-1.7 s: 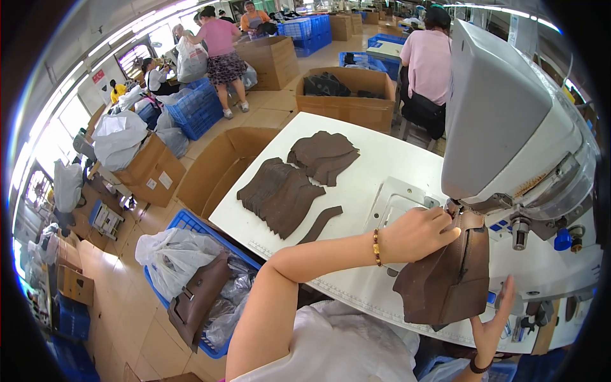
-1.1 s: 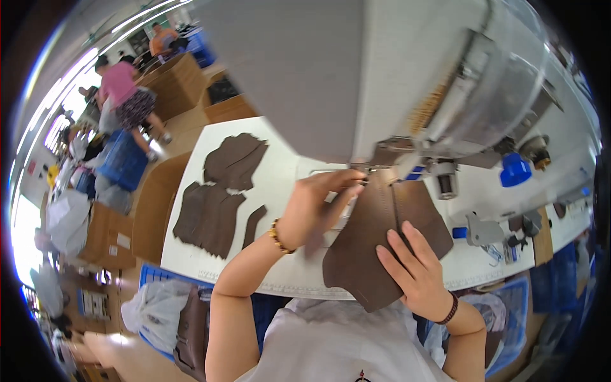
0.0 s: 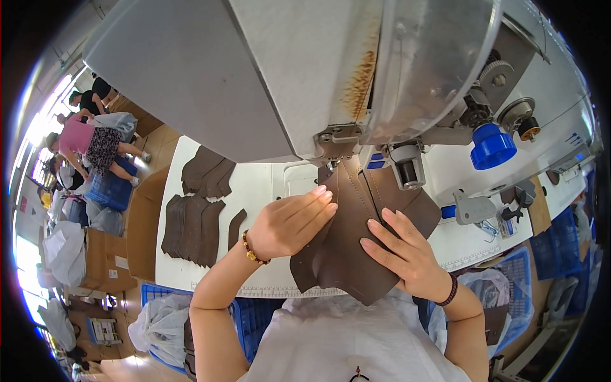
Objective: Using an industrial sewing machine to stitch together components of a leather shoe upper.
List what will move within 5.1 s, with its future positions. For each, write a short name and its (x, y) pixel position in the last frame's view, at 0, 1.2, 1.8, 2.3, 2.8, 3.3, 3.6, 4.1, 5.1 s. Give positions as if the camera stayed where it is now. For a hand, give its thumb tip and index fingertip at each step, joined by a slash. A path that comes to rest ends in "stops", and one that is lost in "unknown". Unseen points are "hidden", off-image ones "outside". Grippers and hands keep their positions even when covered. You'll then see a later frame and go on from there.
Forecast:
brown leather shoe upper: (355, 229) (361, 215) (371, 198) (373, 194) (373, 193) (371, 195) (373, 194) (377, 189) (377, 189)
curved brown leather strip: (309, 248) (317, 227) (332, 228) (335, 228) (329, 222) (328, 221) (328, 225) (341, 229) (342, 231)
left hand: (320, 213)/(330, 205) (321, 198)/(333, 185) (329, 195)/(339, 181) (332, 199)/(343, 181) (328, 191)/(335, 179) (325, 192)/(335, 181) (333, 192)/(336, 180) (330, 201)/(345, 185) (339, 211)/(350, 193)
right hand: (385, 277)/(365, 242) (398, 231)/(374, 217) (373, 254)/(363, 237) (373, 245)/(362, 229) (372, 245)/(360, 227) unknown

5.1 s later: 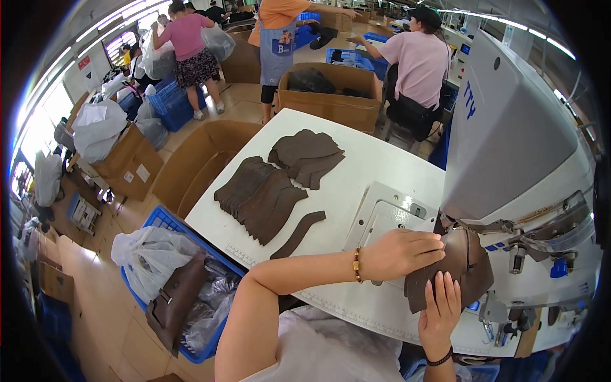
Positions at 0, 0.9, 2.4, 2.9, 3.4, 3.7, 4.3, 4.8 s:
brown leather shoe upper: (456, 260) (456, 261) (447, 264) (447, 262) (450, 258) (452, 249) stops
curved brown leather strip: (418, 279) (417, 279) (413, 264) (422, 251) (424, 246) (424, 249) (427, 251) (428, 247)
left hand: (424, 262)/(442, 253) (422, 258)/(441, 252) (410, 258)/(423, 256) (413, 259)/(423, 256) (417, 251)/(429, 250) (417, 250)/(433, 244) (410, 250)/(436, 243) (409, 263)/(425, 259)

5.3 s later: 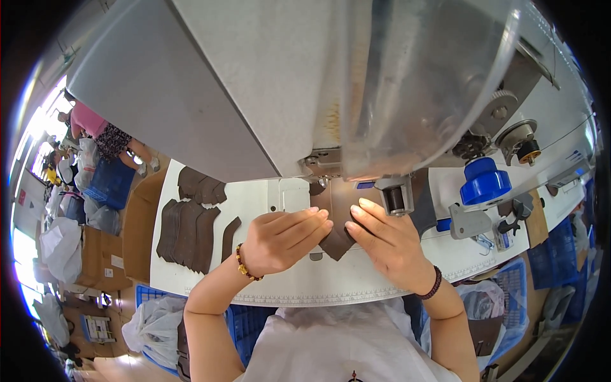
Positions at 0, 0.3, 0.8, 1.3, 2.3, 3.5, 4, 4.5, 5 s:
brown leather shoe upper: (351, 195) (346, 191) (342, 190) (344, 197) (368, 209) (371, 243) (368, 244) (371, 243) (390, 229)
curved brown leather strip: (321, 201) (320, 192) (321, 188) (319, 197) (318, 188) (319, 183) hidden hidden hidden
left hand: (314, 229)/(326, 222) (316, 220)/(329, 211) (316, 210)/(328, 200) (325, 228)/(339, 222) (328, 216)/(340, 209) (314, 204)/(325, 196) (312, 200)/(322, 190) (314, 196)/(318, 188) (345, 248)/(354, 231)
right hand: (363, 238)/(353, 224) (367, 227)/(355, 213) (364, 216)/(351, 202) (359, 218)/(350, 200) (383, 199)/(361, 188) (371, 214)/(352, 197) (375, 208)/(351, 187) (376, 201)/(352, 178) (416, 197)/(408, 175)

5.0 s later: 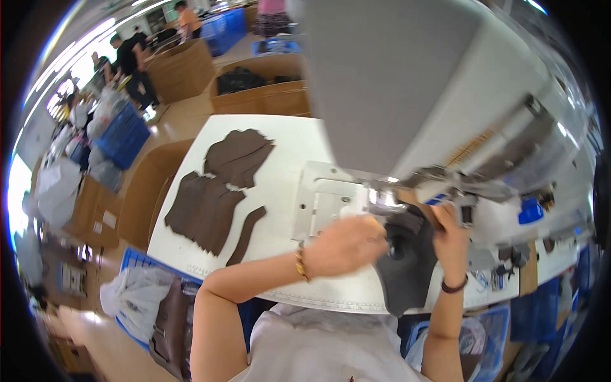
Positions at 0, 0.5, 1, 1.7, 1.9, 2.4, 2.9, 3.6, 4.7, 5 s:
brown leather shoe upper: (409, 250) (416, 249) (415, 231) (392, 233) (391, 235) (391, 237) (389, 240) (385, 237) (393, 226) (388, 227)
curved brown leather strip: (245, 234) (245, 234) (245, 234) (289, 235) (341, 261) (379, 261) (378, 259) (389, 252) (404, 251) (358, 233)
left hand: (369, 258)/(383, 244) (380, 314)/(386, 305) (398, 254)/(385, 252) (277, 219)/(285, 202) (319, 234)/(339, 206) (359, 228)/(373, 220) (357, 228)/(374, 218) (357, 222)/(374, 210) (367, 220)/(375, 209) (358, 218)/(365, 206)
right hand: (437, 226)/(436, 205) (458, 223)/(463, 208) (430, 220)/(434, 201) (412, 209)/(427, 207) (415, 214)/(427, 206) (408, 212)/(422, 207) (408, 213)/(417, 203) (397, 205)/(397, 192) (406, 214)/(417, 191) (394, 255)/(396, 240)

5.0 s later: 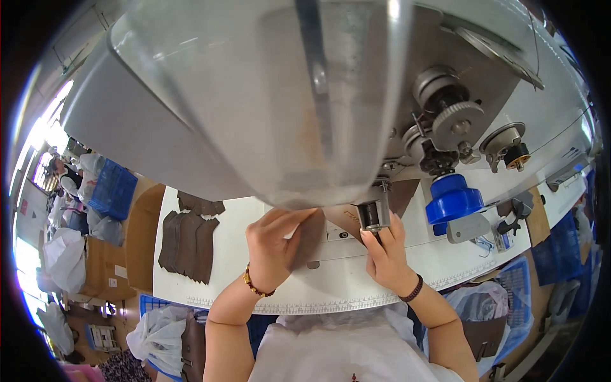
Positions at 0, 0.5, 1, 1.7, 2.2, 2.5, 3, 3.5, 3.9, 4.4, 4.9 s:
brown leather shoe upper: (351, 220) (393, 220) (390, 219) (390, 217) (383, 237) (359, 244) (370, 246) stops
curved brown leather strip: (308, 239) (353, 250) (354, 248) (347, 243) (322, 246) (306, 241) (322, 257) (333, 242) hidden hidden hidden
stack of brown leather uppers: (194, 346) (194, 346) (194, 346) (194, 346) (194, 346) (194, 346) (194, 346) (194, 346) (194, 346) (194, 346) outside
left hand: (307, 222)/(309, 209) (321, 238)/(328, 225) (322, 240)/(329, 226) (319, 228)/(326, 219) (306, 225)/(318, 207) (313, 225)/(316, 209) (318, 244)/(326, 231) (246, 268)/(225, 247) (204, 343)/(191, 338) (235, 346)/(222, 347) (244, 360)/(228, 375)
right hand: (368, 246)/(360, 232) (369, 268)/(366, 248) (378, 264)/(366, 246) (368, 273)/(360, 249) (335, 288)/(332, 264) (380, 221)/(388, 194) (385, 222)/(384, 192) (416, 255)/(422, 229) (297, 332)/(280, 329) (280, 306)/(252, 286) (292, 300)/(256, 285)

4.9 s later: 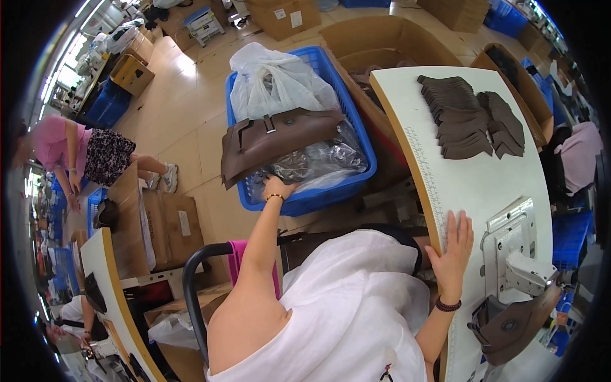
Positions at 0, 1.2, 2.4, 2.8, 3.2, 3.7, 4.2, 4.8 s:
stack of brown leather uppers: (277, 139) (284, 104) (316, 91) stops
clear plastic bag of dark pieces: (282, 170) (282, 170) (278, 155) (283, 159) (285, 158) (252, 121) (216, 59) (220, 24)
left hand: (298, 185)/(266, 171) (292, 165)/(272, 172) (281, 169)/(266, 165) (278, 167)/(275, 134) (286, 163)/(278, 162) (193, 58)/(202, 63) (189, 53)/(170, 49) (303, 127)/(298, 127)

